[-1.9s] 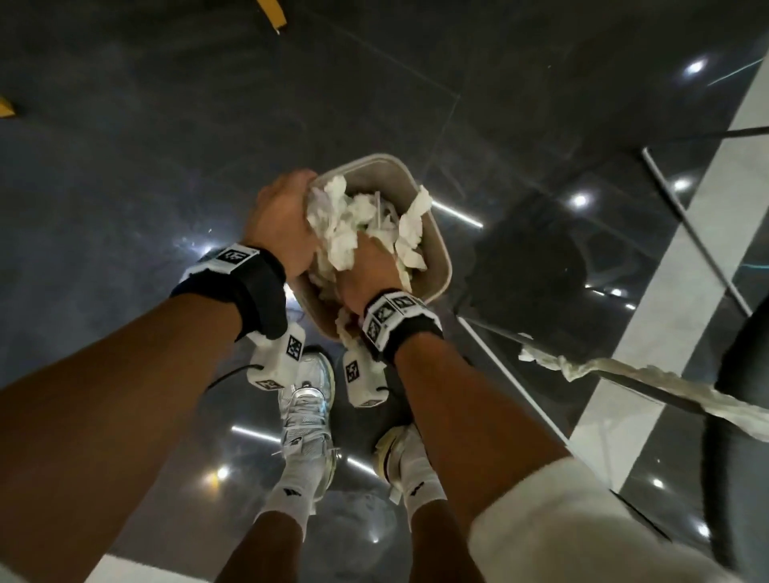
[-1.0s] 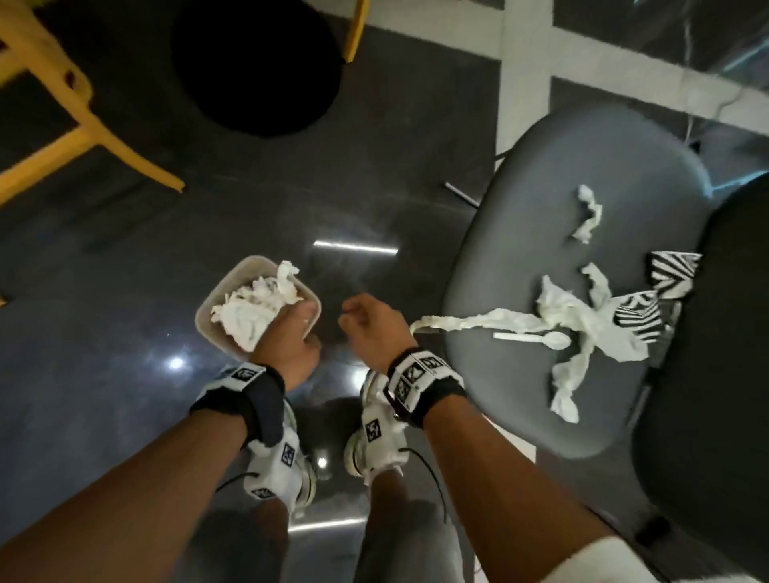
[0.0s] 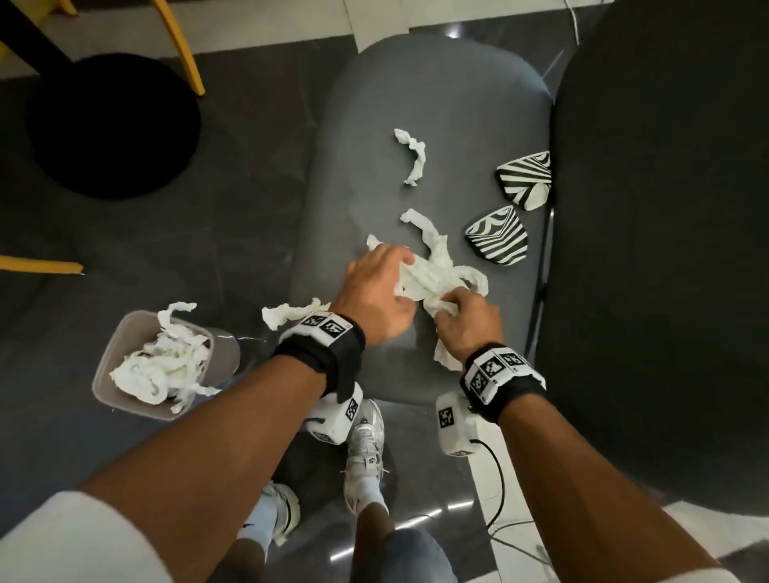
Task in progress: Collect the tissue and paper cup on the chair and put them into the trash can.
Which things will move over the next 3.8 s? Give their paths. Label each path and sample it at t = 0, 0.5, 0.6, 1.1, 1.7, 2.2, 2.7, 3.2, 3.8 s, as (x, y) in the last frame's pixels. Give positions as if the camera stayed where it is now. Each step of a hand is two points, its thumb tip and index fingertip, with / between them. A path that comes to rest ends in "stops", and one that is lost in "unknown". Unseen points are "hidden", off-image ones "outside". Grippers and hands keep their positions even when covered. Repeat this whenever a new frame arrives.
long crumpled white tissue: (427, 276) (431, 257) (434, 254) (452, 230) (415, 233) (186, 320) (160, 373) (174, 369) (210, 377)
small twisted white tissue: (415, 155) (415, 155) (415, 155) (415, 141) (399, 185) hidden hidden hidden hidden
zebra-striped paper cup: (497, 236) (494, 221) (490, 222) (504, 175) (436, 224) hidden hidden hidden hidden
zebra-striped paper cup: (526, 180) (526, 180) (526, 180) (547, 158) (440, 185) (199, 280) (156, 342) stops
small white tissue scrap: hidden hidden hidden hidden hidden (244, 243) (244, 243) (265, 280) (278, 303)
left hand: (401, 300)/(408, 266) (384, 290)/(400, 283) (394, 280)/(402, 276) (431, 187)/(430, 171) (393, 217)/(398, 209) (153, 300)/(162, 302) (128, 379)/(133, 359) (150, 359)/(148, 342) (177, 357)/(163, 345)
right hand: (443, 312)/(440, 308) (497, 244)/(495, 235) (496, 242)/(501, 224) (499, 199)/(512, 156) (428, 212)/(428, 202) (172, 299)/(178, 292) (147, 360)/(166, 342) (183, 300)/(197, 303) (278, 325)/(290, 323)

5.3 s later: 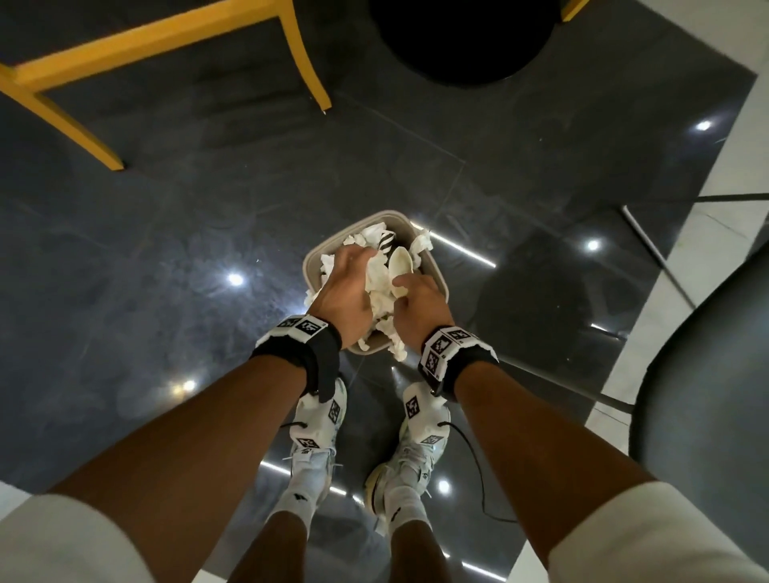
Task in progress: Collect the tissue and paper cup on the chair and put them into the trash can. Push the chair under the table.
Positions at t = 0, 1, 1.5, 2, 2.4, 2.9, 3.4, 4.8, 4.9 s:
left hand: (353, 301)/(374, 252) (248, 521)/(258, 485) unknown
right hand: (405, 302)/(394, 282) outside unknown

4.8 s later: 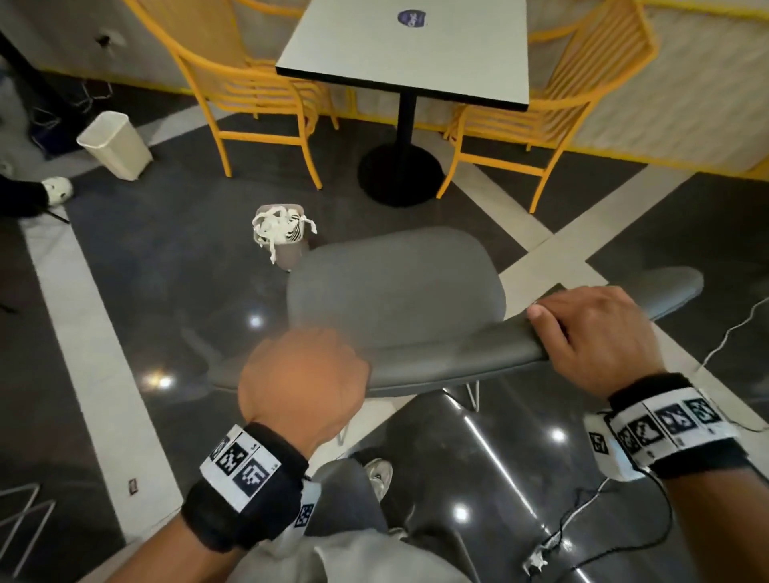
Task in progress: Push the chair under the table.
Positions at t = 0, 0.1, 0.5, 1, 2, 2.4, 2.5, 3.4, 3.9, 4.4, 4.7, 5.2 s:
gray padded chair: (415, 319) (414, 318) (416, 319) (416, 316) (381, 324) (394, 323) (395, 321) (388, 282) (386, 240) (386, 192) (388, 179) (388, 163)
left hand: (341, 352)/(330, 374) (340, 346)/(329, 369) (337, 350)/(326, 370) (334, 349)/(319, 375) (239, 342)/(238, 339) (247, 348)/(243, 355) (247, 344)/(245, 347) (237, 222)/(240, 232) (255, 147)/(258, 162) (280, 69)/(281, 88) (287, 48)/(286, 67) (289, 30)/(285, 50)
right hand: (540, 302)/(540, 326) (539, 301)/(545, 329) (543, 306)/(546, 331) (544, 308)/(556, 331) (472, 372)/(497, 400) (537, 353)/(551, 384) (540, 350)/(549, 381) (491, 248)/(498, 274) (479, 170)/(487, 195) (469, 91)/(478, 115) (467, 67)/(473, 91) (459, 45)/(466, 68)

